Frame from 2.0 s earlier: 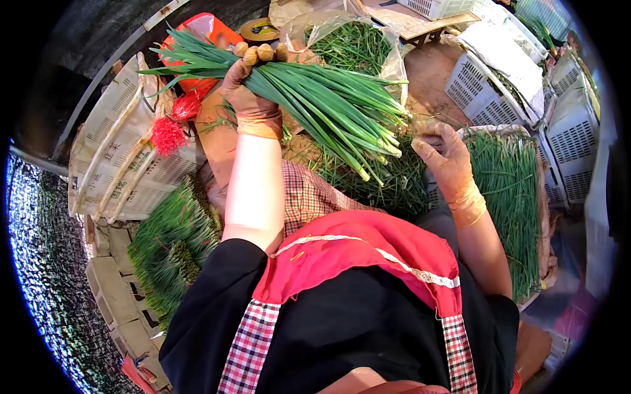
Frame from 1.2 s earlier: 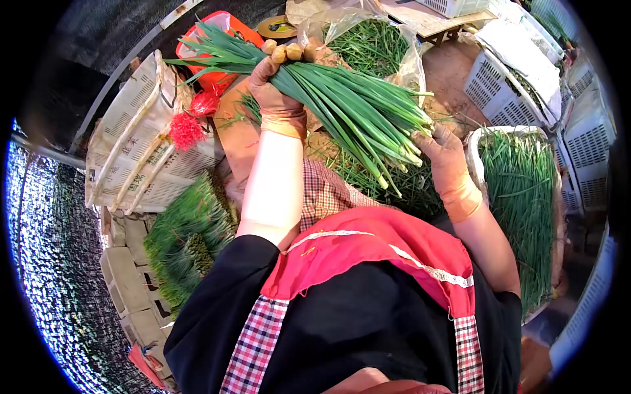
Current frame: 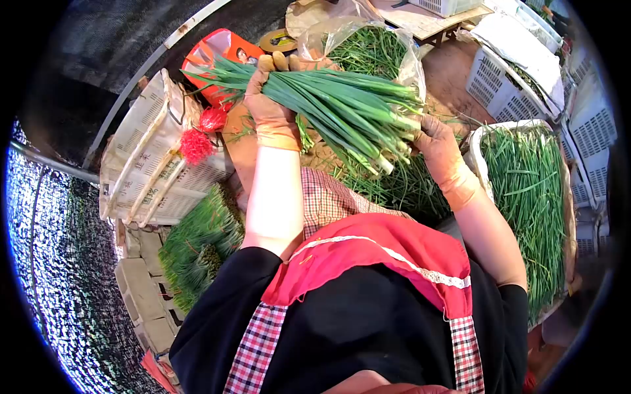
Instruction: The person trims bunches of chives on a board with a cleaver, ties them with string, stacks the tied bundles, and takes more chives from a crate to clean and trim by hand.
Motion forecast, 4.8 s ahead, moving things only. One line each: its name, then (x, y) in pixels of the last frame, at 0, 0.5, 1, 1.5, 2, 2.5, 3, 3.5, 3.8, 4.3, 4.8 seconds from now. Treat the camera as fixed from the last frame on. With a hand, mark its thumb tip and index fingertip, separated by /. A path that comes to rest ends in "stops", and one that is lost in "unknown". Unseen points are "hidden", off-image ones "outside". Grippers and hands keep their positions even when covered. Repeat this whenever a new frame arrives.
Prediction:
bunch of chives: (314, 97) (335, 92) (327, 82) (324, 82) (321, 83) (332, 87) (332, 87) (338, 90) (335, 92) (332, 97) (332, 81)
left hand: (258, 72)/(262, 59) (291, 67)/(295, 56) (271, 57)/(275, 50) (271, 57)/(274, 48) (269, 60)/(270, 51) (277, 65)/(279, 55) (276, 67)/(278, 54) (284, 68)/(286, 55) (279, 73)/(280, 60) (283, 73)/(284, 60) (286, 52)/(285, 44)
right hand: (406, 131)/(399, 114) (452, 139)/(447, 131) (417, 128)/(414, 127) (424, 119)/(425, 114) (462, 162)/(471, 158) (424, 116)/(420, 116) (421, 102)/(405, 98) (412, 135)/(409, 124) (455, 137)/(454, 136) (427, 124)/(425, 114) (401, 133)/(408, 122)

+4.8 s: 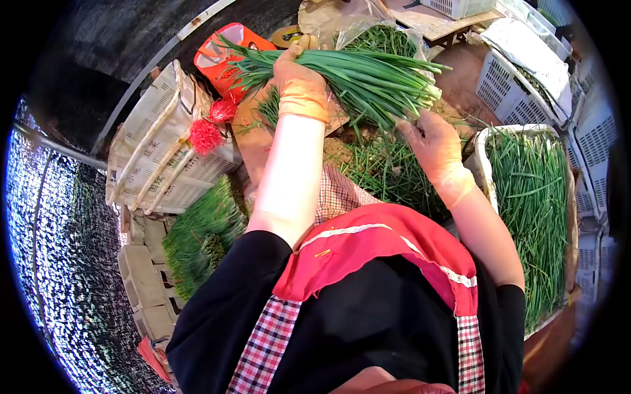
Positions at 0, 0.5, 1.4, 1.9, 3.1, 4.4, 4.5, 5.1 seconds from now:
bunch of chives: (340, 75) (339, 73) (320, 58) (347, 59) (291, 184) (290, 186) (286, 188) (278, 188)
left hand: (297, 45)/(296, 37) (296, 36)/(301, 31) (294, 25)/(291, 20) (391, 80)/(391, 76) (251, 176)/(258, 174) (253, 178)/(261, 178) (250, 179)/(257, 180) (252, 181)/(255, 178)
right hand: (406, 127)/(413, 117) (430, 133)/(432, 125) (436, 197)/(438, 181) (374, 130)/(366, 97) (358, 135)/(359, 138) (362, 170)/(363, 168) (345, 186)/(348, 167) (332, 166)/(326, 156)

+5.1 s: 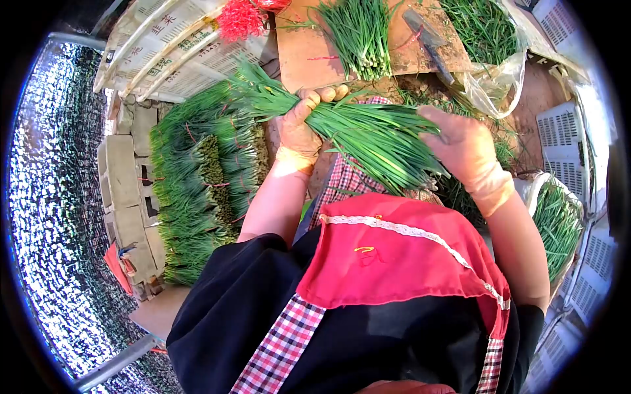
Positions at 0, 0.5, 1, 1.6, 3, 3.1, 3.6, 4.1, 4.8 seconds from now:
bunch of chives: (345, 126) (338, 124) (353, 125) (354, 123) (353, 133) stops
left hand: (310, 102)/(315, 99) (307, 96)/(311, 92) (302, 93)/(311, 91) (299, 89)/(304, 85) (298, 103)/(304, 105) (300, 103)/(307, 109) (300, 101)/(307, 106) (300, 100)/(305, 101) (300, 100)/(301, 98)
right hand: (428, 133)/(426, 116) (515, 109)/(504, 102) (446, 189)/(457, 155) (501, 169)/(500, 162) (424, 161)/(420, 148) (425, 165)/(422, 152) (452, 143)/(447, 138) (507, 178)/(508, 172) (468, 136)/(464, 133)

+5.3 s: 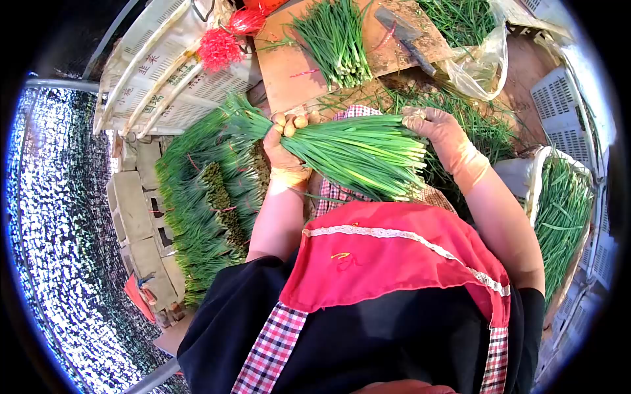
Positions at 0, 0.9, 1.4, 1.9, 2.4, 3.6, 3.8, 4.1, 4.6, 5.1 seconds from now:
bunch of chives: (335, 146) (330, 143) (330, 144) (325, 132) (506, 29) (346, 146) stops
left hand: (277, 123)/(280, 129) (274, 128)/(278, 126) (276, 125)/(279, 124) (278, 92)/(289, 92) (542, 77)/(538, 55) (286, 125)/(295, 127) stops
right hand: (407, 119)/(403, 114) (495, 149)/(499, 143) (415, 127)/(408, 105) (495, 156)/(500, 144) (468, 93)/(470, 57) (435, 175)/(433, 154) (438, 171)/(435, 151) (424, 179)/(425, 147) (430, 164)/(428, 149) (428, 167)/(426, 147)

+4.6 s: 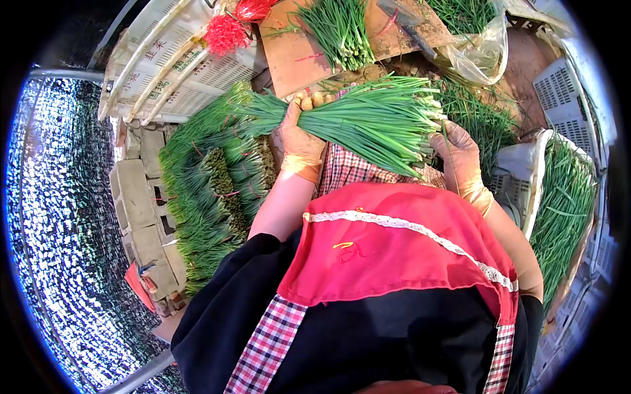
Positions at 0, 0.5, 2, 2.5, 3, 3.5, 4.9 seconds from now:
bunch of chives: (347, 118) (348, 119) (343, 122) (336, 120) (341, 121) (340, 121) (513, 71)
left hand: (294, 99)/(301, 101) (292, 100)/(300, 100) (291, 99)/(300, 106) (291, 100)/(299, 103) (294, 102)/(300, 104) (292, 105)/(299, 102) (492, 70)/(516, 94)
right hand: (433, 134)/(431, 121) (431, 136)/(429, 118) (434, 127)/(430, 111) (398, 93)/(402, 94) (442, 133)/(442, 126) (460, 119)/(456, 122) (512, 70)/(480, 46)

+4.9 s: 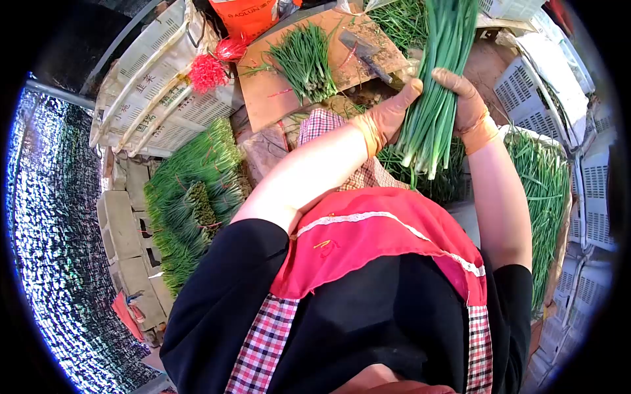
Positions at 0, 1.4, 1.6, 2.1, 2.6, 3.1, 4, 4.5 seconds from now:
bunch of chives: (441, 74) (340, 37) (336, 38) (293, 39) (294, 33) (274, 15) (298, 56) (295, 50)
cleaver: (364, 52) hidden hidden hidden hidden hidden (352, 43) (333, 33)
left hand: (413, 77)/(448, 93) (376, 49)/(384, 41) (373, 43)/(382, 42) (303, 24)/(318, 19) (296, 28)/(321, 12) (325, 44)/(323, 28) (306, 62)/(293, 75) (314, 64)/(279, 64)
right hand: (438, 73)/(415, 61) (432, 94)/(428, 77) (423, 107)/(409, 93) (458, 123)/(461, 103) (441, 45)/(432, 37) (400, 66)/(399, 57) (358, 74)/(364, 76) (342, 55)/(345, 61)

